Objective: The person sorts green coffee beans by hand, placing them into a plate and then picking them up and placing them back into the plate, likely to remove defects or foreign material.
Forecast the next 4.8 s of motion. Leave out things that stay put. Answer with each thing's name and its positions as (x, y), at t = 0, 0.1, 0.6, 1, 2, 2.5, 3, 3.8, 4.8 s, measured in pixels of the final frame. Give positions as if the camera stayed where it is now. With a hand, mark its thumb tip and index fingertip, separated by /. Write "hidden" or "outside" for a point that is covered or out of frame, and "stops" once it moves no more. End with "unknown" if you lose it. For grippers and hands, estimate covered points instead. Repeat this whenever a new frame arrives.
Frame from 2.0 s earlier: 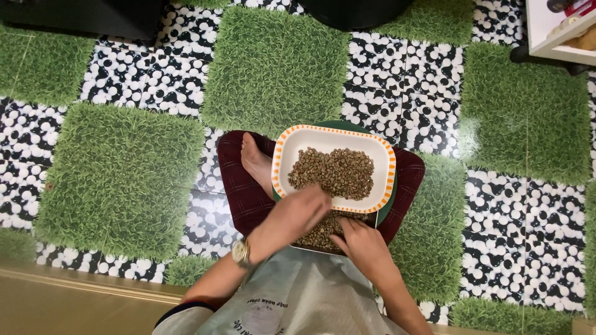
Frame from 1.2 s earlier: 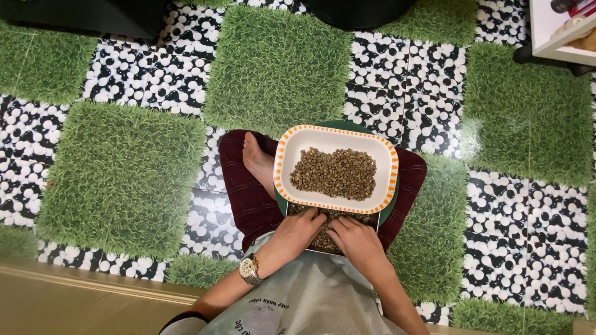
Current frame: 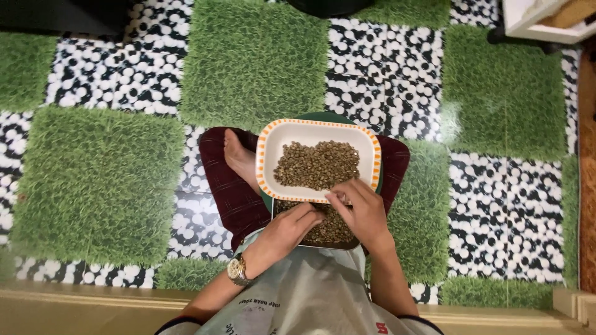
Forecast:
pinch of green coffee beans: (328, 194) (320, 209) (316, 205) (321, 203) (315, 190) hidden hidden hidden hidden
left hand: (321, 219)/(319, 221) (318, 215)/(316, 217) (315, 207)/(311, 212) (319, 203)/(316, 210) (316, 204)/(314, 200) (311, 224)/(311, 216) (311, 222)/(312, 219) (312, 230)/(307, 228) (319, 230)/(313, 230)
right hand: (330, 194)/(333, 193) (324, 205)/(326, 203) (319, 207)/(319, 209) (323, 205)/(324, 208) (328, 232)/(330, 222) (319, 226)/(321, 220) (317, 225)/(321, 224) (322, 231)/(326, 229) (332, 214)/(336, 218)

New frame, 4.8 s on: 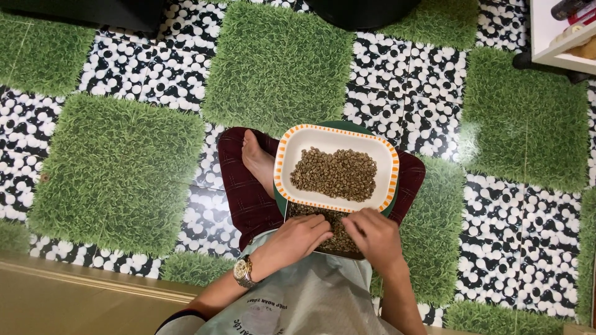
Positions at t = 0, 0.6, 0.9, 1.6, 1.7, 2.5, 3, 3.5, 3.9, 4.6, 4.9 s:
pinch of green coffee beans: (344, 220) (338, 224) (326, 221) (345, 214) (351, 212) hidden hidden hidden hidden hidden hidden
left hand: (331, 233)/(324, 233) (328, 225)/(324, 230) (325, 219)/(324, 226) (341, 214)/(343, 221) (347, 211)/(346, 218) (335, 224)/(327, 222) (321, 233)/(315, 221) (318, 239)/(314, 225) (318, 237)/(315, 231) (321, 235)/(316, 230) (320, 229)/(322, 225)
right hand: (344, 218)/(347, 222) (340, 221)/(345, 213) (327, 223)/(327, 219) (348, 214)/(346, 212) (354, 209)/(353, 208) (354, 232)/(357, 224) (337, 228)/(340, 213) (335, 241)/(340, 223) (329, 240)/(334, 232) (330, 237)/(333, 232) (330, 233)/(330, 230)

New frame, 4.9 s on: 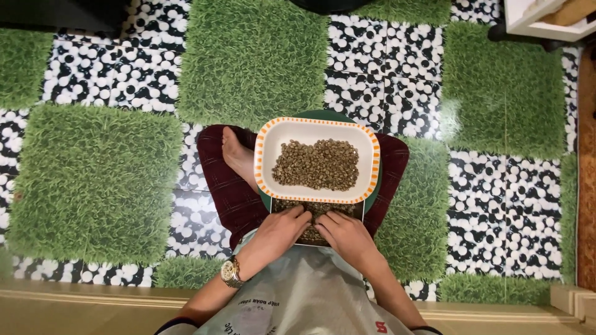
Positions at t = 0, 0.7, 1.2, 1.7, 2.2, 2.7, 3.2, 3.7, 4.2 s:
pinch of green coffee beans: hidden (315, 209) (307, 172) hidden hidden hidden hidden hidden hidden
left hand: (308, 223)/(310, 218) (315, 212)/(308, 218) (309, 173)/(301, 174) (305, 197)/(305, 193) (304, 223)/(305, 209) (304, 223)/(303, 208) (295, 221)/(304, 212) (292, 224)/(305, 216) (308, 229)/(306, 226)
right hand: (318, 226)/(319, 222) (335, 188)/(335, 184) (333, 212)/(333, 206) (320, 222)/(321, 212) (318, 224)/(321, 216) (314, 222)/(318, 215) (314, 222)/(317, 220) (337, 186)/(340, 180) (319, 231)/(322, 216)

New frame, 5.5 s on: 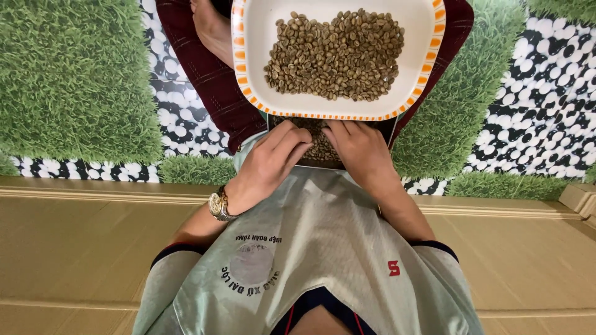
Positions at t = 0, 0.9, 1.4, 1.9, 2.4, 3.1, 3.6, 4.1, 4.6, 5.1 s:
pinch of green coffee beans: hidden hidden hidden hidden hidden hidden (327, 122) (314, 49) hidden hidden
pinch of green coffee beans: hidden hidden hidden hidden hidden hidden (336, 120) (347, 71) (349, 58) hidden
left hand: (307, 139)/(313, 139) (315, 142)/(307, 135) (314, 131)/(309, 111) (321, 132)/(317, 121) (319, 143)/(322, 133) (325, 137)/(318, 139) (327, 130)/(322, 132) (309, 52)/(317, 47) (319, 97)/(322, 85) (309, 124)/(314, 110)
right hand: (329, 130)/(331, 121) (365, 126)/(372, 116) (338, 149)/(354, 118) (337, 143)/(338, 124) (339, 145)/(337, 131) (341, 138)/(339, 130) (343, 129)/(336, 124) (355, 74)/(347, 64) (348, 67)/(349, 48) (335, 130)/(339, 107)

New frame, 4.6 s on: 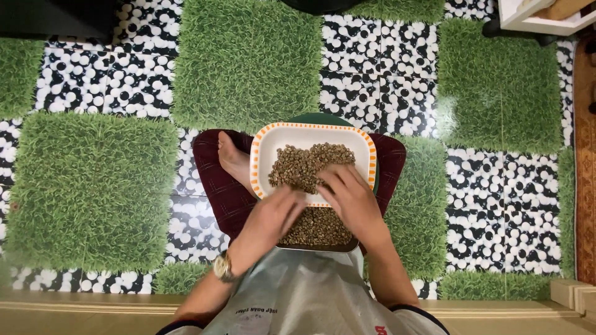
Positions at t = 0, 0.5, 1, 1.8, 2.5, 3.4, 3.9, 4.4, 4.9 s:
pinch of green coffee beans: hidden hidden hidden hidden (308, 228) (304, 175) hidden hidden hidden
pinch of green coffee beans: hidden hidden hidden hidden hidden (318, 228) (314, 166) hidden hidden
left hand: (303, 204)/(304, 197) (298, 226)/(301, 216) (306, 226)/(303, 223) (308, 229)/(303, 232) (309, 228)/(300, 235) (303, 176)/(294, 179) (309, 225)/(303, 215) (296, 224)/(302, 212) (298, 227)/(302, 220)
right hand: (319, 186)/(318, 175) (317, 230)/(319, 214) (319, 226)/(319, 220) (318, 230)/(319, 229) (321, 228)/(316, 220) (321, 228)/(320, 224) (317, 172)/(315, 166) (330, 229)/(331, 216) (328, 229)/(329, 222)

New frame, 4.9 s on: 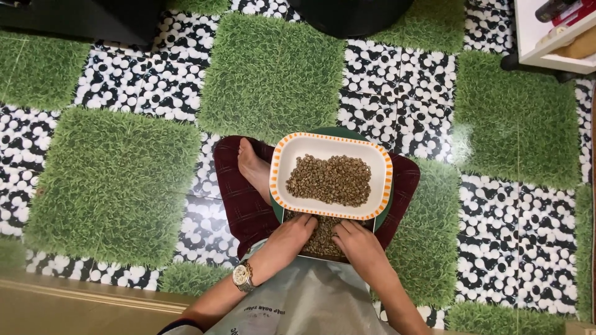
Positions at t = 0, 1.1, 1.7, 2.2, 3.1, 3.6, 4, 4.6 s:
pinch of green coffee beans: hidden (344, 219) (329, 169) hidden hidden hidden hidden hidden
left hand: (306, 234)/(310, 229) (309, 178)/(303, 180) (305, 170)/(307, 169) (311, 237)/(307, 224) (308, 232)/(309, 229) (314, 230)/(307, 230) (311, 232)/(309, 229) (299, 168)/(306, 156)
right hand: (334, 240)/(336, 233) (342, 221)/(343, 215) (332, 171)/(328, 167) (346, 216)/(343, 205) (325, 232)/(328, 228) (325, 231)/(330, 230) (324, 233)/(335, 232) (324, 175)/(329, 177)

